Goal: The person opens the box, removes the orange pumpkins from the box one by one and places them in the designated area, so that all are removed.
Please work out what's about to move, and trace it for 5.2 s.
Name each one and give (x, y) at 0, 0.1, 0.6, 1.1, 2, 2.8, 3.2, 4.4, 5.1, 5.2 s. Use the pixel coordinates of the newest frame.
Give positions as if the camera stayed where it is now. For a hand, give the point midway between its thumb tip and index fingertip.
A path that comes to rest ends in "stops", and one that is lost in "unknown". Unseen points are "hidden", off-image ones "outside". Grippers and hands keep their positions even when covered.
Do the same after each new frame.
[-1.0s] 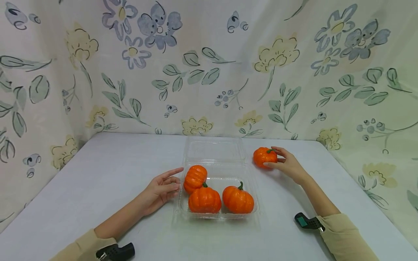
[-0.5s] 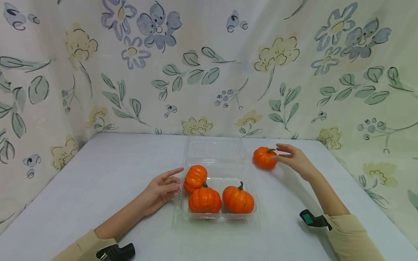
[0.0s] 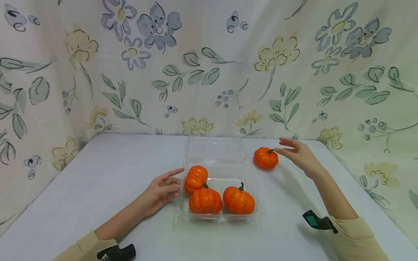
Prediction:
small orange pumpkin: (239, 201) (239, 201) (239, 201) (239, 201) (239, 201) (239, 201) (236, 199) (238, 195) (242, 190) (243, 190)
right hand: (278, 144) (277, 143) (268, 144) (260, 158) (248, 183) (239, 194) (236, 198) (237, 194) (242, 189) (242, 188)

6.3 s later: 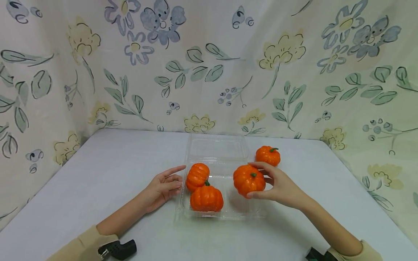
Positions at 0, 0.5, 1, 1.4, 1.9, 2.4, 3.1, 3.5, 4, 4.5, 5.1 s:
small orange pumpkin: (249, 181) (253, 177) (259, 173) (265, 167) (272, 164) (282, 156) (299, 152) (304, 153) (302, 156) (301, 159) (300, 161)
right hand: (249, 180) (254, 176) (259, 172) (266, 167) (273, 161) (284, 155) (302, 149) (307, 150) (306, 152) (305, 156) (304, 158)

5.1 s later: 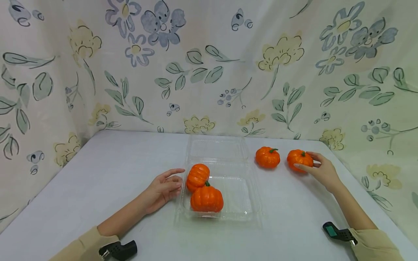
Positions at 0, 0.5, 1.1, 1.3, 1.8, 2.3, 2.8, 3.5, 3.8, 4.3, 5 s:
right hand: (304, 159) (303, 160) (302, 159) (302, 158) (306, 154) (306, 147) (295, 145) (280, 151) (272, 153) (259, 155) (233, 158)

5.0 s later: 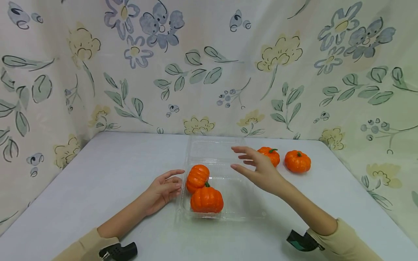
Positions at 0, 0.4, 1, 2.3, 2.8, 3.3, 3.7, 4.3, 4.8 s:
small orange pumpkin: (198, 178) (198, 178) (198, 178) (199, 176) (201, 173) (203, 170) (208, 167) (215, 164) (223, 163)
right hand: (232, 159) (219, 163) (203, 169) (195, 175) (198, 171) (201, 167) (205, 162) (215, 159) (219, 157)

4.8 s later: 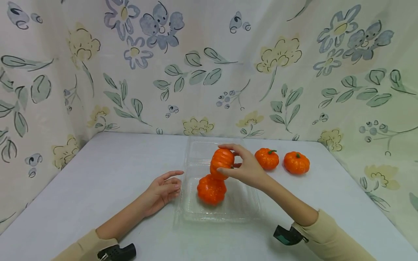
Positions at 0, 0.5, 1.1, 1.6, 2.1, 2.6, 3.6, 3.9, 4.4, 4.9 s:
small orange pumpkin: (222, 164) (229, 167) (234, 170) (240, 172) (245, 173) (250, 173) (260, 175) (262, 176) (266, 178) (270, 179)
right hand: (219, 158) (227, 161) (233, 166) (237, 167) (243, 168) (248, 170) (258, 173) (260, 174) (265, 175) (268, 175)

